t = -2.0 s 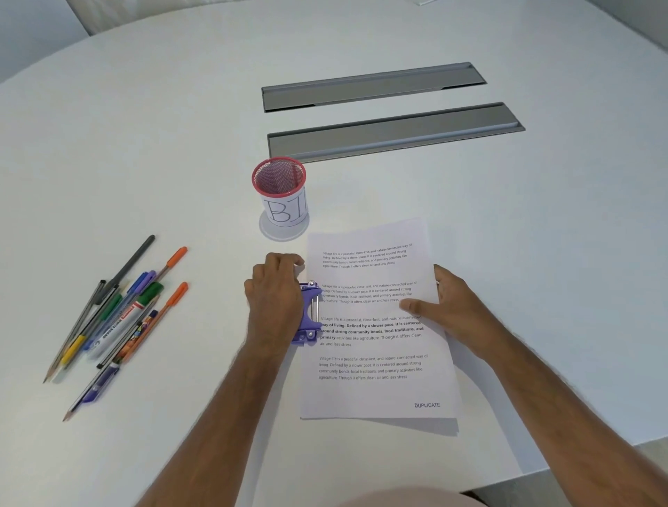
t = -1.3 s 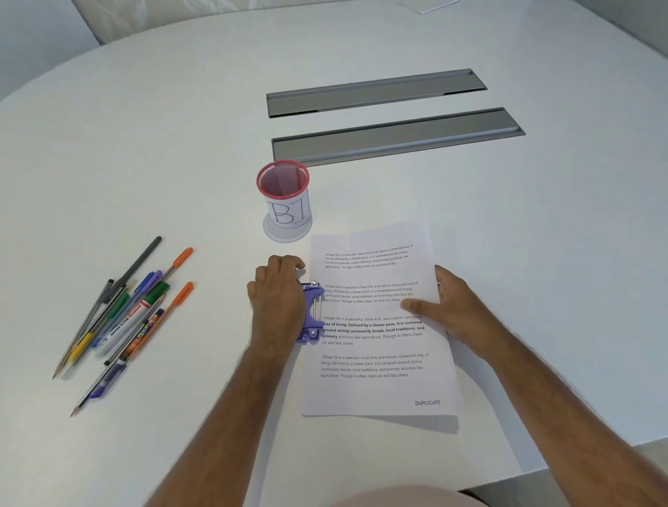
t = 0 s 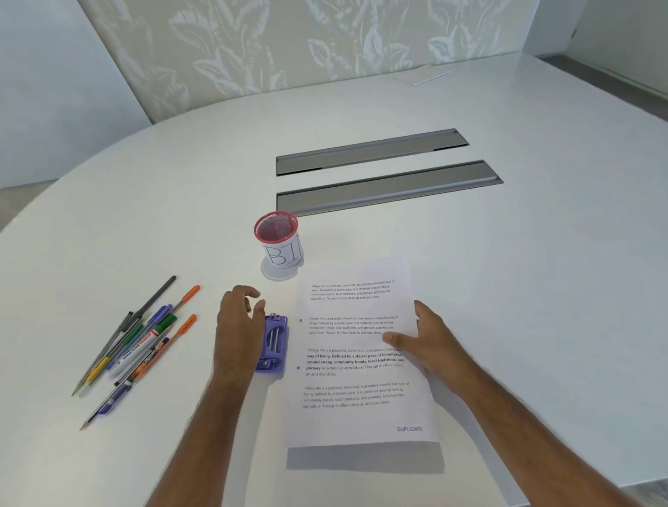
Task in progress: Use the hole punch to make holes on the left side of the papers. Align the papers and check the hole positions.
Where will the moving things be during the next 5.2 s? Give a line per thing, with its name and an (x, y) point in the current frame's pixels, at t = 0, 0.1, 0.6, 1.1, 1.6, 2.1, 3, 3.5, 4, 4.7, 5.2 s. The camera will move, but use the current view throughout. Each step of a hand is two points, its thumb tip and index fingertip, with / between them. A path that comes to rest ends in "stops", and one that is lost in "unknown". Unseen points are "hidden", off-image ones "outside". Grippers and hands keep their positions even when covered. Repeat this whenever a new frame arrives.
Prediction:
printed white papers: (357, 350) (362, 352) (397, 352) (426, 343) (424, 312) (457, 266) (421, 227) (431, 245) (445, 288) (440, 290) (451, 275)
purple hole punch: (269, 343) (261, 346) (242, 356) stops
left hand: (256, 303)/(258, 298) (246, 306)/(247, 299) (230, 318)/(228, 310) (229, 309)/(229, 308) (381, 291)/(387, 285) (418, 267)/(421, 261) (396, 252)/(397, 230) (383, 272)/(379, 242) (360, 288)/(363, 275) (373, 309)/(373, 297) (369, 284)/(367, 270)
right hand: (385, 337)/(390, 311) (389, 338)/(394, 313) (424, 340)/(428, 314) (450, 332)/(451, 304) (458, 300)/(465, 268) (488, 274)/(493, 250) (500, 293)/(493, 275) (502, 292)/(505, 263) (518, 287)/(523, 271) (494, 308)/(499, 297) (511, 288)/(522, 268)

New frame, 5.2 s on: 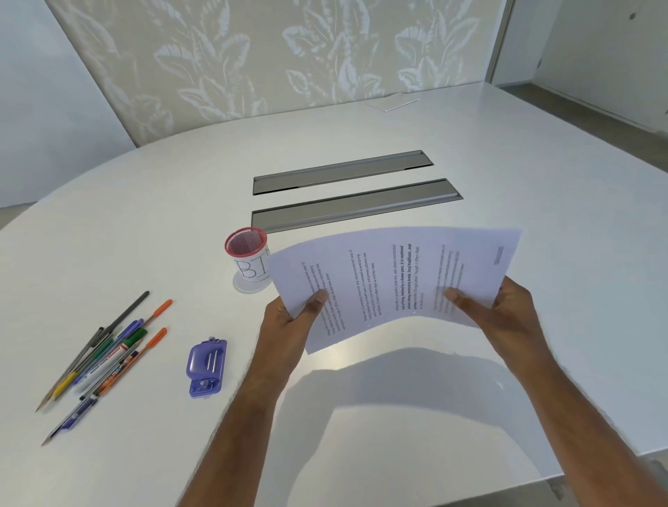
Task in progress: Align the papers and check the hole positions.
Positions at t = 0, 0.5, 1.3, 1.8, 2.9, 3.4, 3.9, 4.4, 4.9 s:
printed white papers: (395, 279) (392, 253) (421, 247) (413, 247) (376, 240) (370, 233) (408, 251) (404, 260) (401, 286)
left hand: (320, 289)/(318, 276) (315, 280)/(311, 265) (327, 289)/(321, 275) (357, 264)/(358, 247) (341, 266)/(341, 249) (342, 268)/(339, 244) (315, 270)/(313, 260) (336, 290)/(334, 273) (340, 288)/(341, 282)
right hand: (449, 290)/(458, 272) (472, 282)/(469, 263) (462, 261)/(469, 241) (451, 240)/(456, 226) (443, 291)/(446, 288) (435, 293)/(435, 268) (488, 262)/(492, 250) (477, 261)/(484, 255) (457, 287)/(462, 278)

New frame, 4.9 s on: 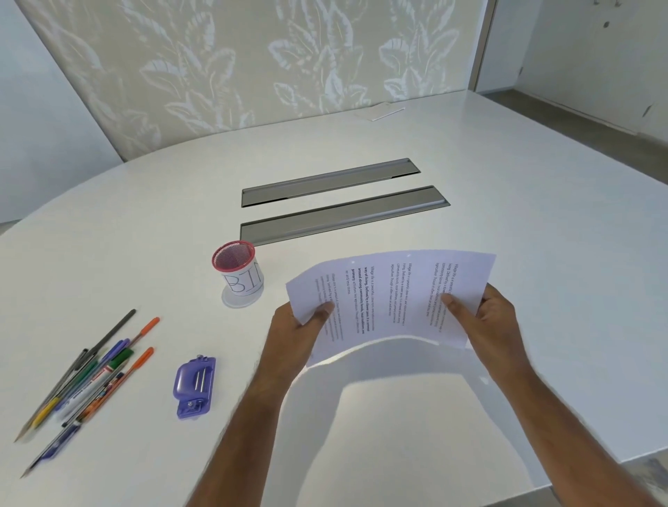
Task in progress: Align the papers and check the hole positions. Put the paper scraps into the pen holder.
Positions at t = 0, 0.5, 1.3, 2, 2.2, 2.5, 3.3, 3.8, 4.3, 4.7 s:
printed white papers: (388, 297) (375, 268) (393, 298) (419, 318) (422, 328) (423, 330) (409, 330) stops
left hand: (328, 302)/(329, 295) (315, 291)/(312, 278) (315, 322)/(315, 315) (379, 372)/(371, 353) (388, 377)/(378, 356) (391, 367)/(375, 349) (268, 369)/(254, 355) (256, 361)/(251, 356) (258, 356)/(249, 354) (254, 352)/(252, 354)
right hand: (445, 295)/(450, 287) (460, 286)/(462, 282) (445, 284)/(447, 272) (444, 277)/(444, 276) (439, 282)/(440, 277) (436, 286)/(441, 278) (379, 314)/(379, 307) (290, 339)/(289, 341) (266, 341)/(263, 344) (264, 341)/(264, 344)

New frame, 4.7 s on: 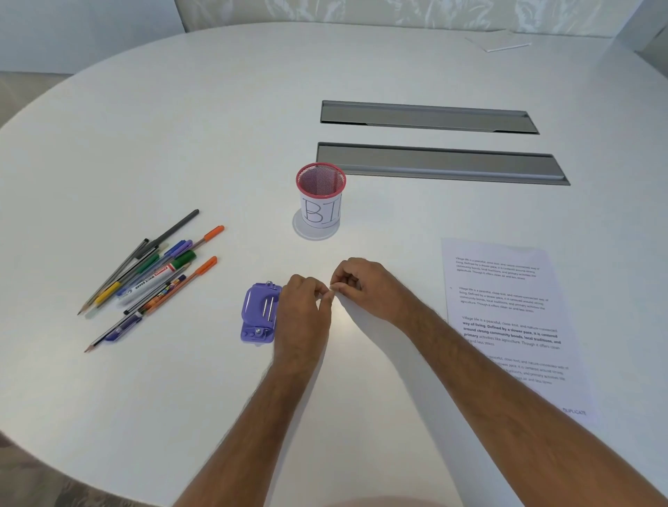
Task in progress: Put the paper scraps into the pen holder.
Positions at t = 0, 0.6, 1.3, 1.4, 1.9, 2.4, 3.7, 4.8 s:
tiny paper scraps: (330, 291) (330, 290) (330, 289) (329, 290) (325, 291) hidden (319, 167) hidden
left hand: (327, 294)/(325, 296) (307, 300)/(315, 302) (308, 307)/(318, 310) (302, 302)/(316, 311) (307, 296)/(317, 299) (309, 273)/(312, 276) (317, 174)/(314, 168) (312, 157)/(312, 162)
right hand: (337, 285)/(337, 289) (339, 282)/(340, 285) (340, 283)/(340, 286) (338, 283)/(338, 286) (330, 288)/(333, 288) (344, 270)/(345, 272) (328, 173)/(326, 170) (329, 169)/(328, 167)

